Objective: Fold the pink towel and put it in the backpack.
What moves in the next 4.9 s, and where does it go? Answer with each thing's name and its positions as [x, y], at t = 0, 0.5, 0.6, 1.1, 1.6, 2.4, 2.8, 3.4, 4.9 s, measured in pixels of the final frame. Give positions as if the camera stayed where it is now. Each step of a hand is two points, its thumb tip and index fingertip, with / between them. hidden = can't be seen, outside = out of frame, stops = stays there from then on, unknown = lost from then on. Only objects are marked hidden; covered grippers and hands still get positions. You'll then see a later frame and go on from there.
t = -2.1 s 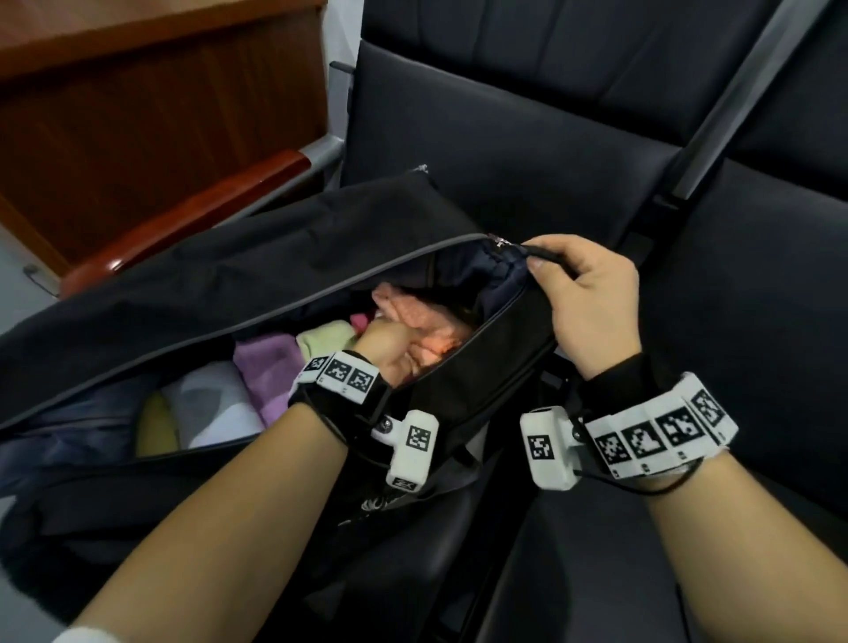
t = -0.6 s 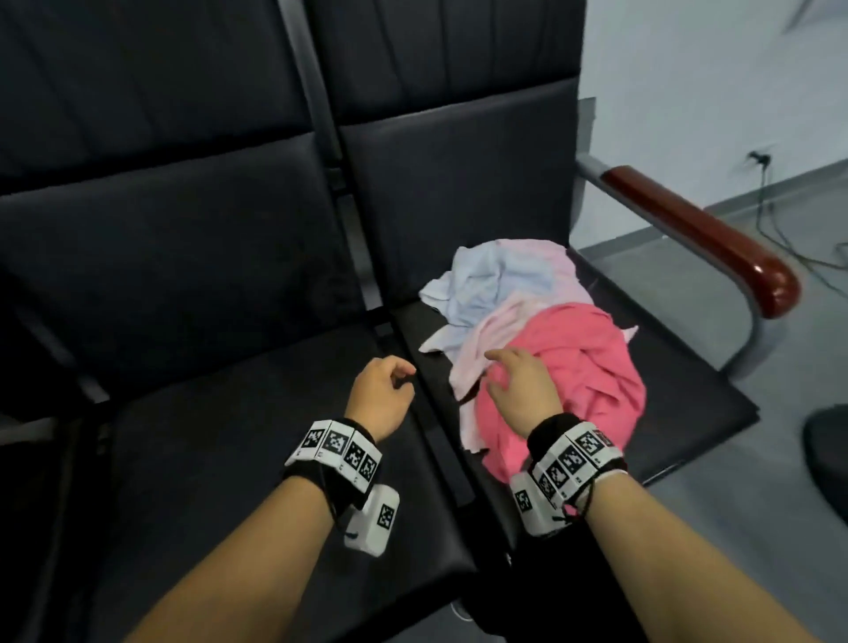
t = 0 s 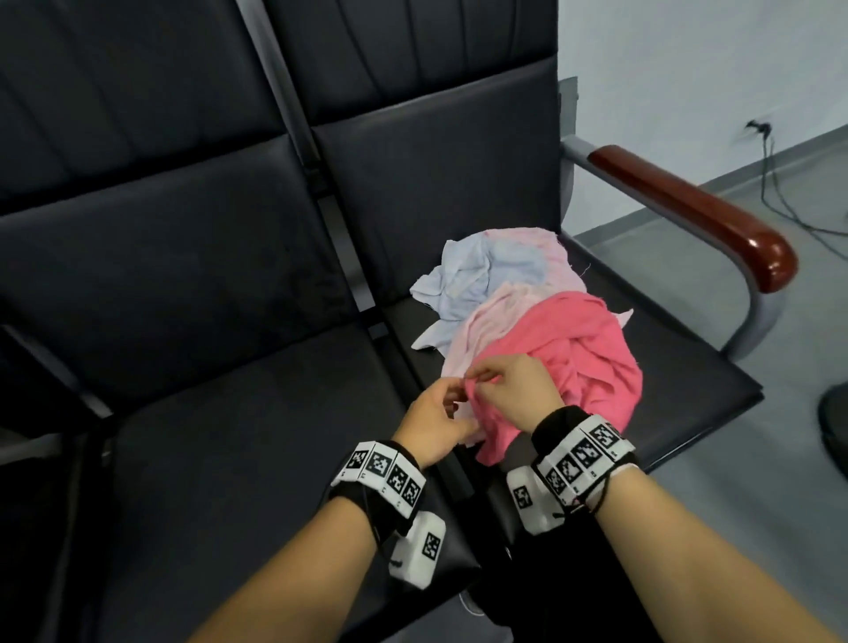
bright pink towel: [567, 361] [329, 475] [232, 545] outside outside outside outside outside outside
left hand: [479, 427]/[471, 391] [251, 424]/[257, 422] [150, 469]/[140, 477] outside outside outside outside outside outside
right hand: [483, 387]/[467, 381] [312, 409]/[271, 388] [239, 455]/[215, 449] [87, 588]/[62, 617] [199, 598]/[166, 596] outside [183, 618]/[181, 606] [262, 520]/[233, 525] outside

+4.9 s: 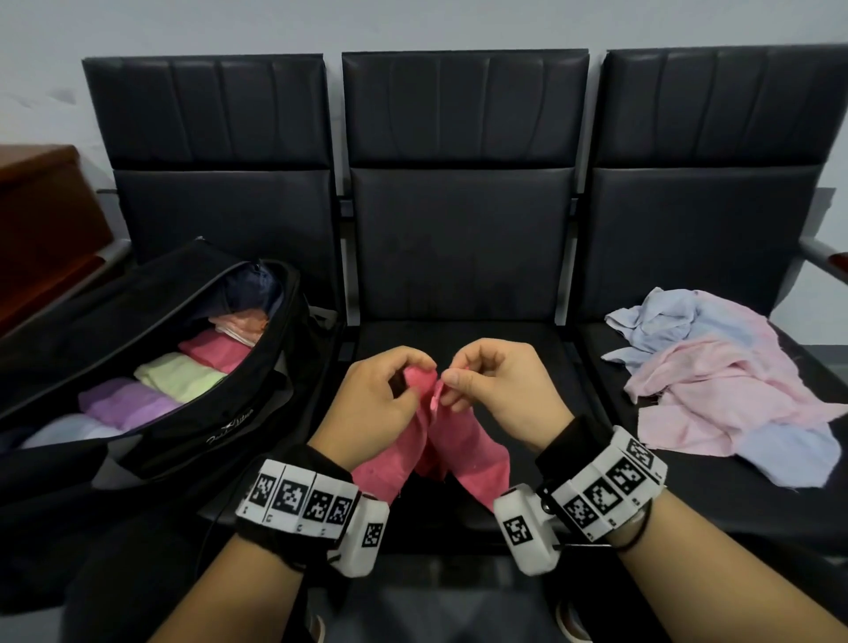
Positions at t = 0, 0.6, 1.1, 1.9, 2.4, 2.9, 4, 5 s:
bright pink towel: [435, 437] [439, 443] [403, 439] [379, 394] [414, 383] [426, 379] [446, 456] [449, 445]
left hand: [420, 388]/[437, 369] [427, 390]/[438, 388] [369, 360]/[383, 358] [204, 306]/[217, 302] [229, 312]/[237, 309] [249, 305]/[261, 279] [318, 442]/[326, 449] [348, 436]/[356, 421]
right hand: [445, 376]/[451, 378] [448, 370]/[452, 374] [455, 473]/[475, 469] [512, 368]/[527, 377] [555, 297]/[549, 302] [589, 273]/[583, 277] [572, 413]/[573, 434] [544, 431]/[550, 433]

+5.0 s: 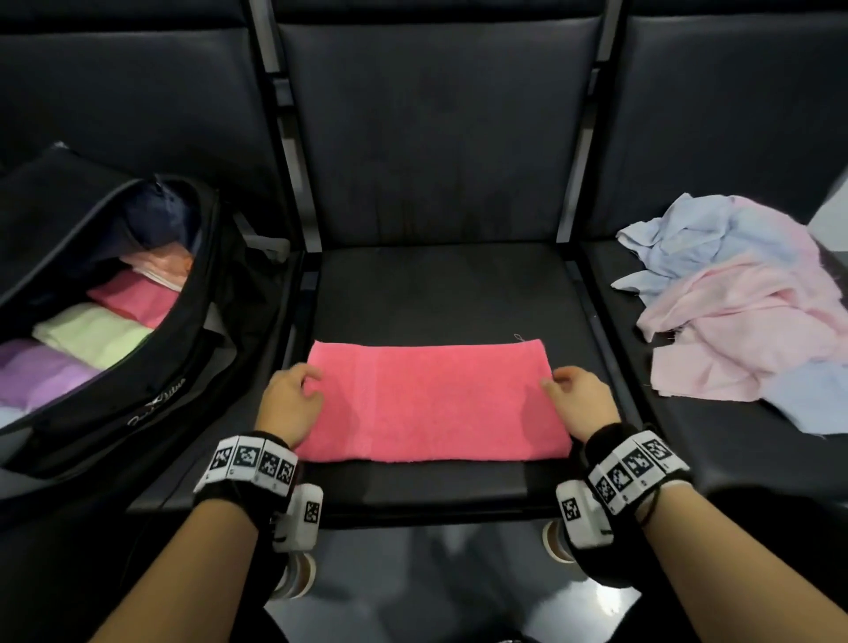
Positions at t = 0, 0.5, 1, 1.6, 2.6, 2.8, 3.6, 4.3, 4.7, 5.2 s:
bright pink towel: [432, 402] [461, 427] [407, 434] [394, 427] [391, 415] [392, 415] [419, 427] [423, 440] [417, 441] [395, 439]
left hand: [312, 397]/[321, 379] [331, 443]/[346, 435] [349, 416]/[357, 416] [348, 444]/[346, 390] [400, 494]/[386, 449] [361, 461]/[375, 442] [359, 451]/[355, 451] [366, 433]/[348, 449] [354, 438]/[350, 409] [393, 461]/[402, 412]
right hand: [543, 381]/[550, 381] [573, 416]/[577, 415] [442, 412]/[431, 368] [425, 449]/[404, 425] [443, 463]/[421, 445] [444, 465]/[419, 439] [470, 425]/[471, 405] [462, 423]/[470, 407] [450, 434]/[467, 420] [374, 420]/[370, 393]

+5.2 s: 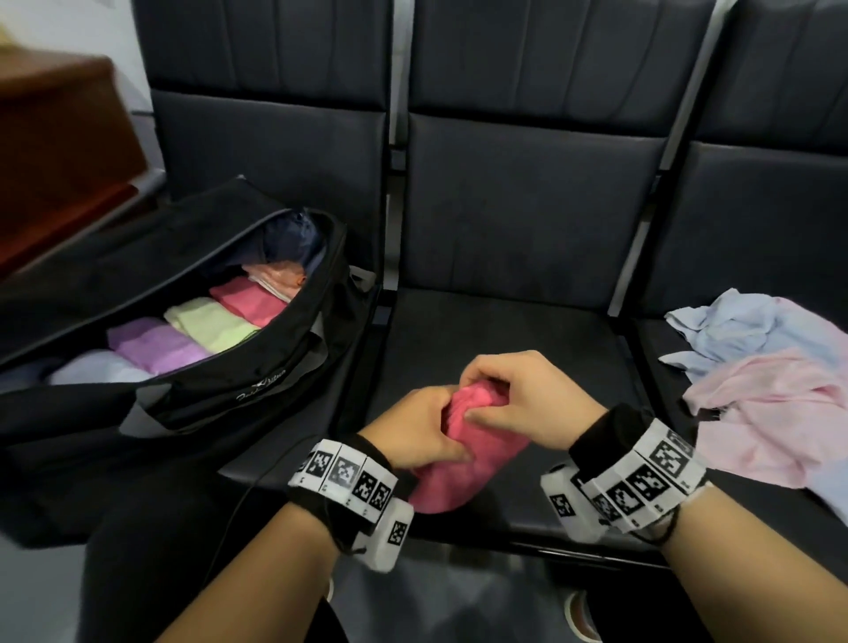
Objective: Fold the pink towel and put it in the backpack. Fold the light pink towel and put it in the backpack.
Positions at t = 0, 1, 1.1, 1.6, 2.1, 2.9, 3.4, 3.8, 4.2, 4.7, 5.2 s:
bright pink towel: [470, 444] [251, 312] [243, 308] [257, 309] [243, 301] stops
light pink towel: [768, 414] [768, 414] [768, 414] [768, 414] [768, 414] [768, 414] [807, 404] [638, 362] [507, 417] [478, 448] [462, 445]
left hand: [471, 460]/[482, 420] [229, 308]/[235, 306] [221, 306]/[233, 302] [243, 304]/[240, 303] [392, 275]/[405, 266] [676, 388]/[694, 387] [766, 402]/[791, 366] [645, 325]/[678, 325] [389, 347]/[413, 335] [465, 420]/[470, 381] [447, 398]/[452, 398]
right hand: [467, 418]/[466, 395] [272, 297]/[271, 280] [263, 292]/[261, 278] [277, 309]/[274, 294] [469, 303]/[460, 293] [748, 405]/[733, 372] [771, 375]/[759, 367] [703, 386]/[708, 390] [587, 421]/[590, 423] [490, 410]/[489, 377] [466, 449]/[474, 458]

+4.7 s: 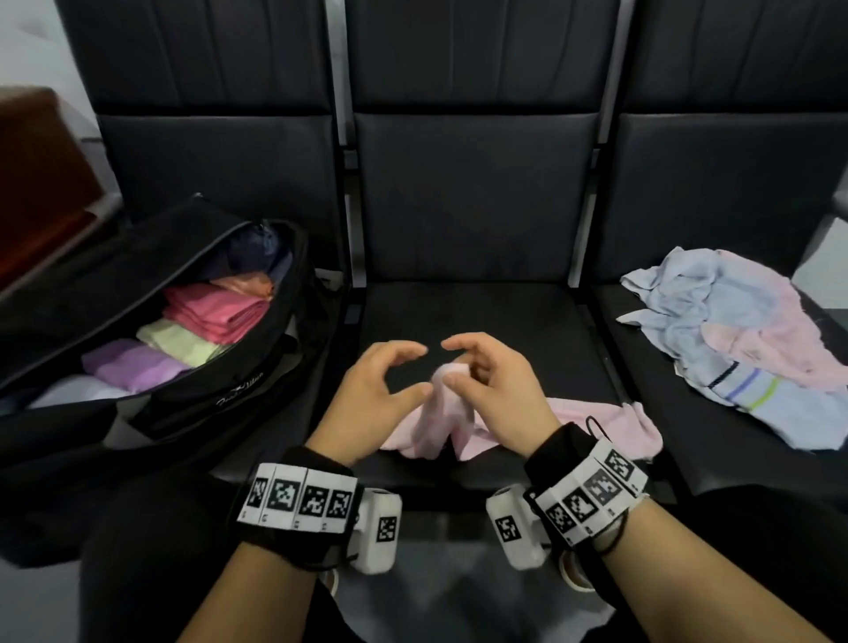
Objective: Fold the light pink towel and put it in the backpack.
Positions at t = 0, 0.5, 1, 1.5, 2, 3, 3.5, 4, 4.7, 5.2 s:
light pink towel: [448, 418] [433, 418] [426, 407] [424, 397] [449, 412] [446, 401] [456, 395] [455, 424] [458, 433] [456, 440]
left hand: [426, 389]/[427, 353] [407, 371]/[410, 369] [357, 339]/[368, 336] [286, 341]/[293, 336] [438, 388]/[454, 373] [306, 328]/[305, 336] [327, 294]/[330, 298] [403, 365]/[425, 349] [449, 371]/[457, 357] [459, 382]/[469, 364]
right hand: [447, 377]/[441, 346] [431, 416]/[437, 422] [457, 421]/[466, 428] [523, 375]/[525, 382] [449, 389]/[436, 395] [564, 377]/[552, 374] [581, 350]/[571, 342] [510, 384]/[487, 364] [448, 368]/[467, 383] [447, 354]/[465, 387]

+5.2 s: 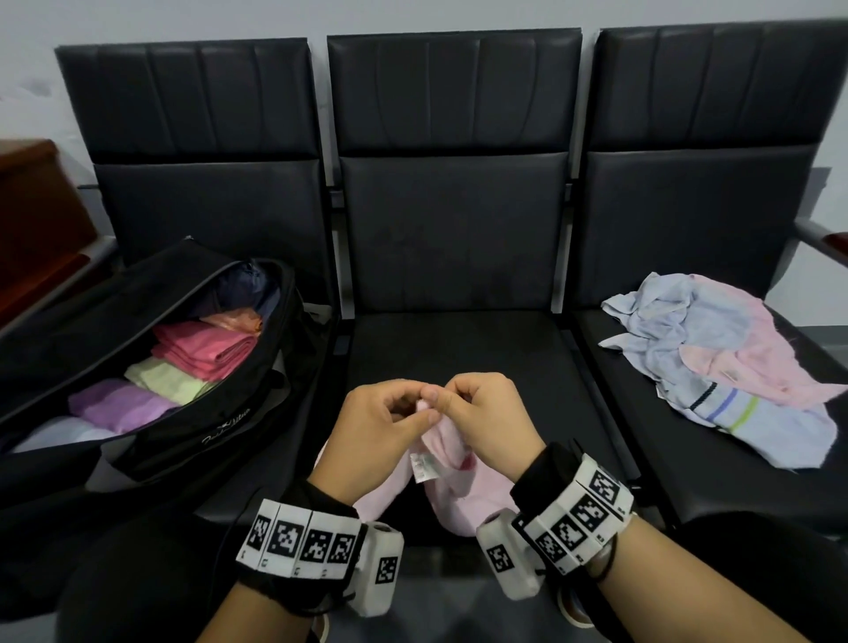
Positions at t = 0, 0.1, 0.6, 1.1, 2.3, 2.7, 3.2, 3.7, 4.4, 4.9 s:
light pink towel: [444, 471] [443, 470] [398, 446] [371, 412] [417, 393] [430, 366] [444, 354] [448, 441] [450, 427] [452, 430]
left hand: [437, 413]/[445, 395] [428, 410]/[437, 395] [323, 341]/[338, 332] [246, 311]/[260, 296] [183, 268]/[204, 253] [279, 260]/[284, 251] [313, 365]/[321, 355] [318, 435]/[331, 435] [349, 375]/[354, 369] [361, 425]/[358, 409]
right hand: [425, 386]/[443, 418] [428, 390]/[440, 421] [494, 468]/[520, 459] [514, 381]/[510, 383] [656, 226]/[644, 228] [585, 238]/[582, 239] [582, 353]/[580, 357] [575, 412]/[571, 416] [552, 379]/[548, 376] [547, 420]/[552, 417]

